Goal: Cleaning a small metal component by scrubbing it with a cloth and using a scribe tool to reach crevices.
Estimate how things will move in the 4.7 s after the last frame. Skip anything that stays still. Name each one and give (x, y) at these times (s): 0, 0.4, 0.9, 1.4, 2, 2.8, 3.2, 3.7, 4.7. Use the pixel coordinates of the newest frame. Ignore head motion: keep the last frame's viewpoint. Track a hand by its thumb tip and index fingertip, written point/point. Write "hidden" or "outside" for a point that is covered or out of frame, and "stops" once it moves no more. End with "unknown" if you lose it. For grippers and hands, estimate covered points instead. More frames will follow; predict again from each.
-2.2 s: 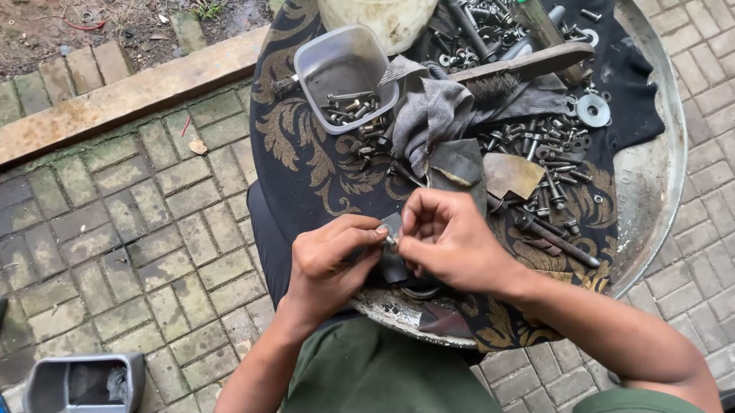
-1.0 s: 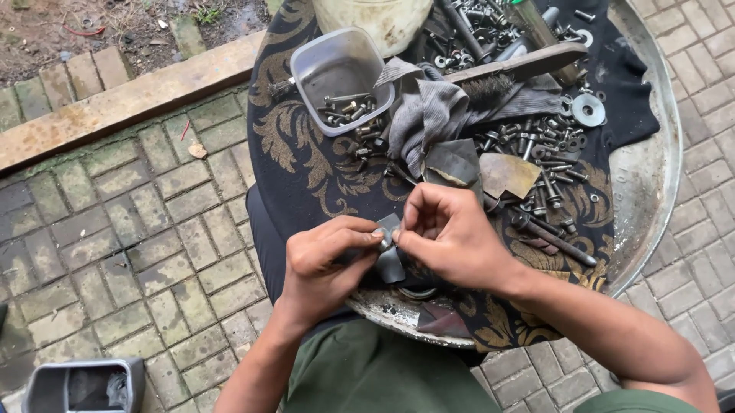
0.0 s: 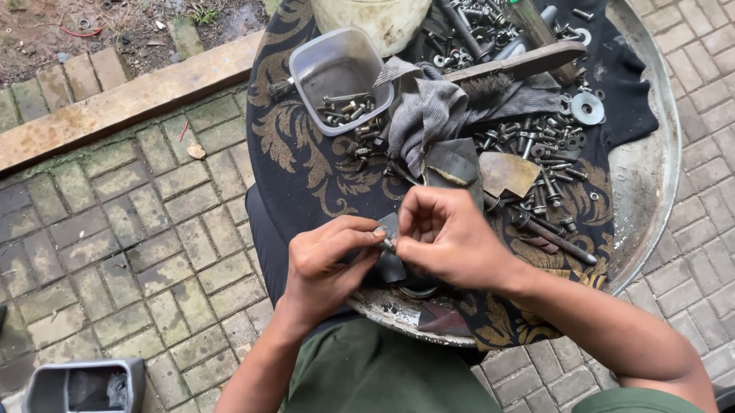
tiny folded sandpaper scrap: (395, 241) (392, 238) (413, 196) (403, 228) hidden hidden hidden hidden (399, 230)
left hand: (380, 235)/(382, 244) (379, 237)/(381, 244) (377, 236)/(383, 238) (375, 240)/(382, 229) (377, 241)/(384, 238) (377, 244)/(382, 242) (376, 246)/(383, 244) (377, 243)/(380, 241) (378, 239)/(382, 237)
right hand: (400, 244)/(405, 233) (397, 241)/(405, 231) (422, 196)/(418, 193) (414, 234)/(406, 219) (400, 251)/(398, 244) (398, 245)/(408, 231) (404, 236)/(417, 224) (399, 249)/(413, 237) (405, 234)/(417, 221)

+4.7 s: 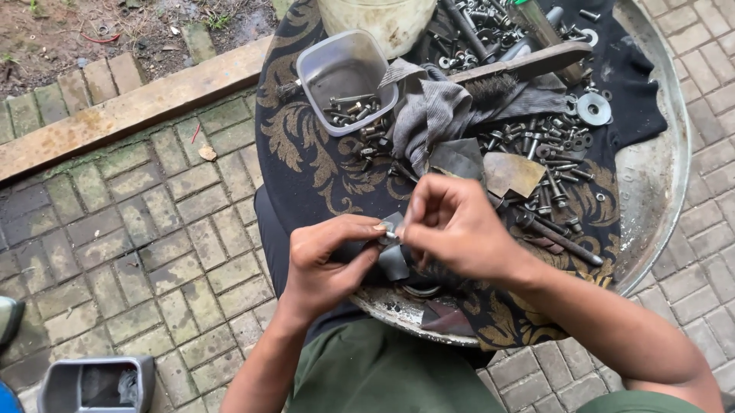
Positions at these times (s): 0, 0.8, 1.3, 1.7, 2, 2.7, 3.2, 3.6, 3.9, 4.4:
small bolt with washer: (389, 233) (387, 233) (383, 238) (390, 245) (388, 245) (390, 248) (389, 246) (384, 242) stops
tiny folded sandpaper scrap: (400, 229) (416, 192) (413, 198) (405, 217) hidden hidden hidden hidden (392, 225) hidden
left hand: (379, 239)/(382, 236) (380, 237)/(383, 237) (385, 243)/(381, 233) (385, 248)/(386, 231) (382, 257)/(378, 232) (384, 257)/(390, 233) (380, 253)/(388, 229) (376, 246)/(375, 210) (379, 244)/(382, 216) (378, 241)/(384, 227)
right hand: (405, 233)/(417, 220) (426, 193)/(437, 187) (424, 197)/(413, 193) (420, 220)/(410, 213) (413, 246)/(407, 235) (406, 241)/(403, 231) (402, 242)/(401, 232) (403, 238)/(397, 226) (404, 232)/(399, 218) (398, 240)/(402, 226)

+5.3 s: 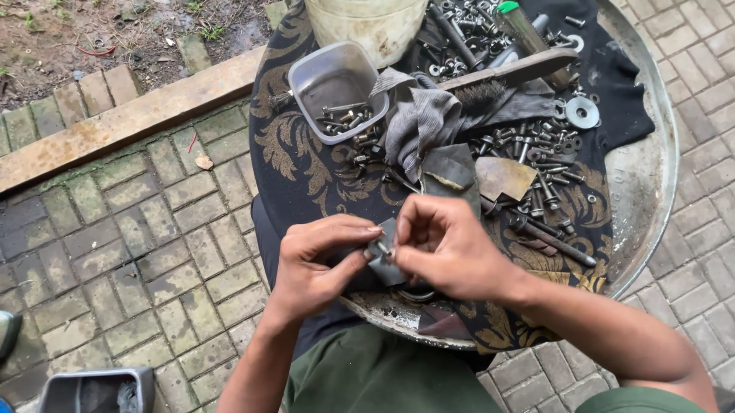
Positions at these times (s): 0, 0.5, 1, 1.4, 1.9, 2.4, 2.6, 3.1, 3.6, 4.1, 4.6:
tiny folded sandpaper scrap: hidden hidden hidden hidden (402, 212) (396, 232) hidden hidden hidden (391, 237) (403, 235)
right hand: (396, 250)/(402, 240) (403, 244)/(409, 231) (397, 253)/(405, 241) (392, 251)/(404, 240) (412, 214)/(419, 212) (408, 241)/(400, 229) (399, 249)/(391, 238) (401, 244)/(395, 235) (397, 250)/(389, 241) (399, 243)/(401, 233) (412, 238)/(419, 229)

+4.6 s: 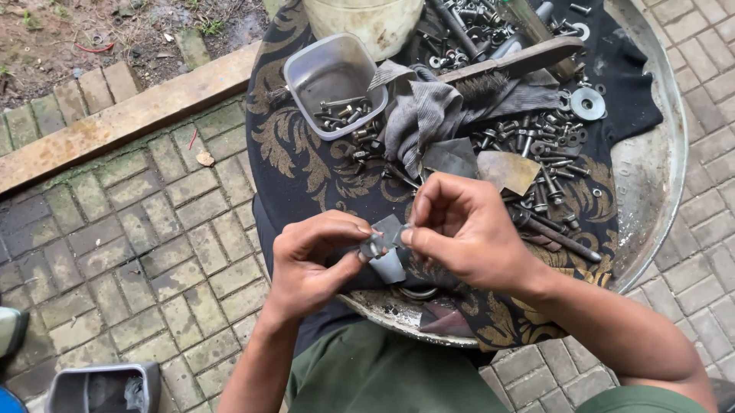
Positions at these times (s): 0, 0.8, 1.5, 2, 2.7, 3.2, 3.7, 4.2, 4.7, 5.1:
small bolt with washer: (374, 247) (381, 249) (378, 259) (381, 261) (382, 260) (379, 254) (380, 243) (381, 242) (375, 224) (381, 206)
tiny folded sandpaper scrap: (403, 233) (411, 215) hidden hidden hidden hidden (410, 215) (404, 233) hidden hidden
left hand: (369, 251)/(368, 237) (373, 254)/(366, 238) (371, 257)/(371, 252) (372, 258)/(374, 254) (376, 257)/(377, 256) (377, 254)/(369, 253) (377, 251)/(368, 243) (379, 252)/(373, 248) (364, 228)/(363, 221) (370, 213)/(378, 202)
right hand: (412, 236)/(419, 227) (420, 222)/(419, 207) (402, 261)/(394, 252) (403, 262)/(397, 255) (407, 257)/(403, 251) (393, 262)/(390, 252) (423, 218)/(419, 207) (412, 232)/(405, 230) (444, 195)/(440, 189) (509, 137)/(507, 138)

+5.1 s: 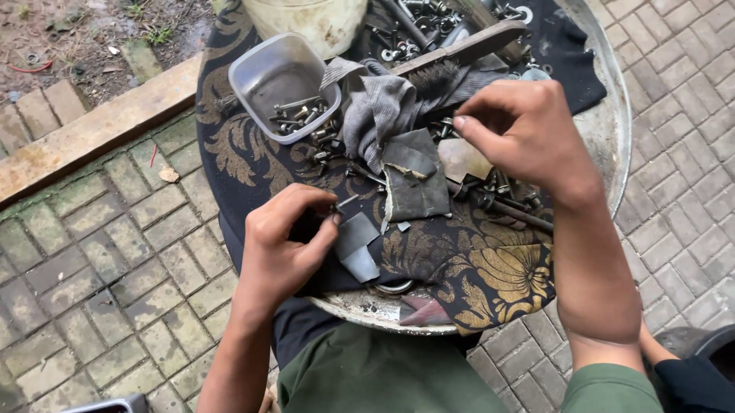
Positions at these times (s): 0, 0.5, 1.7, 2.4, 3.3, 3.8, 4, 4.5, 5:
small bolt with washer: (342, 204) (342, 210) (332, 234) (322, 241) (323, 229) (327, 223) stops
small grey sandpaper with yellow backing: (358, 247) (358, 247) (343, 220) (337, 245) (334, 237) stops
large torn grey sandpaper: (413, 176) (413, 141) (430, 167) stops
thin silver scribe tool: hidden hidden hidden hidden (403, 214) (392, 235) (391, 244) (393, 241) (397, 231)
left hand: (332, 212)/(337, 200) (334, 218)/(334, 211) (324, 241)/(322, 252) (312, 245)/(315, 242) (312, 231)/(320, 226) (322, 236)/(322, 230) (318, 235)/(320, 228) stops
right hand: (463, 122)/(461, 123) (379, 182)/(392, 179) (345, 243)/(350, 228) (358, 248)/(352, 217) (375, 218)/(371, 202) (360, 231)/(367, 234) (358, 235)/(369, 239) (357, 234)/(373, 241) (358, 229)/(371, 233)

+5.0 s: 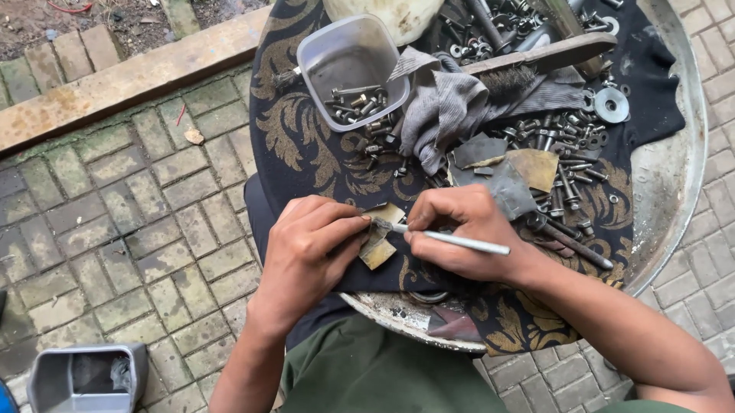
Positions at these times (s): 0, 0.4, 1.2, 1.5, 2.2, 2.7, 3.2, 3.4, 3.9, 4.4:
thin silver scribe tool: (449, 239) (448, 243) (452, 235) (453, 241) (446, 252) (451, 238) (451, 225) (454, 224) (449, 236) (454, 241)
right hand: (407, 230)/(421, 236) (409, 238)/(424, 246) (410, 236)/(422, 242) (413, 235)/(427, 239) (402, 245)/(418, 251) (408, 236)/(416, 241) (416, 232)/(419, 232) (417, 232)/(421, 234) (418, 244)/(422, 245) (419, 236)/(429, 240)

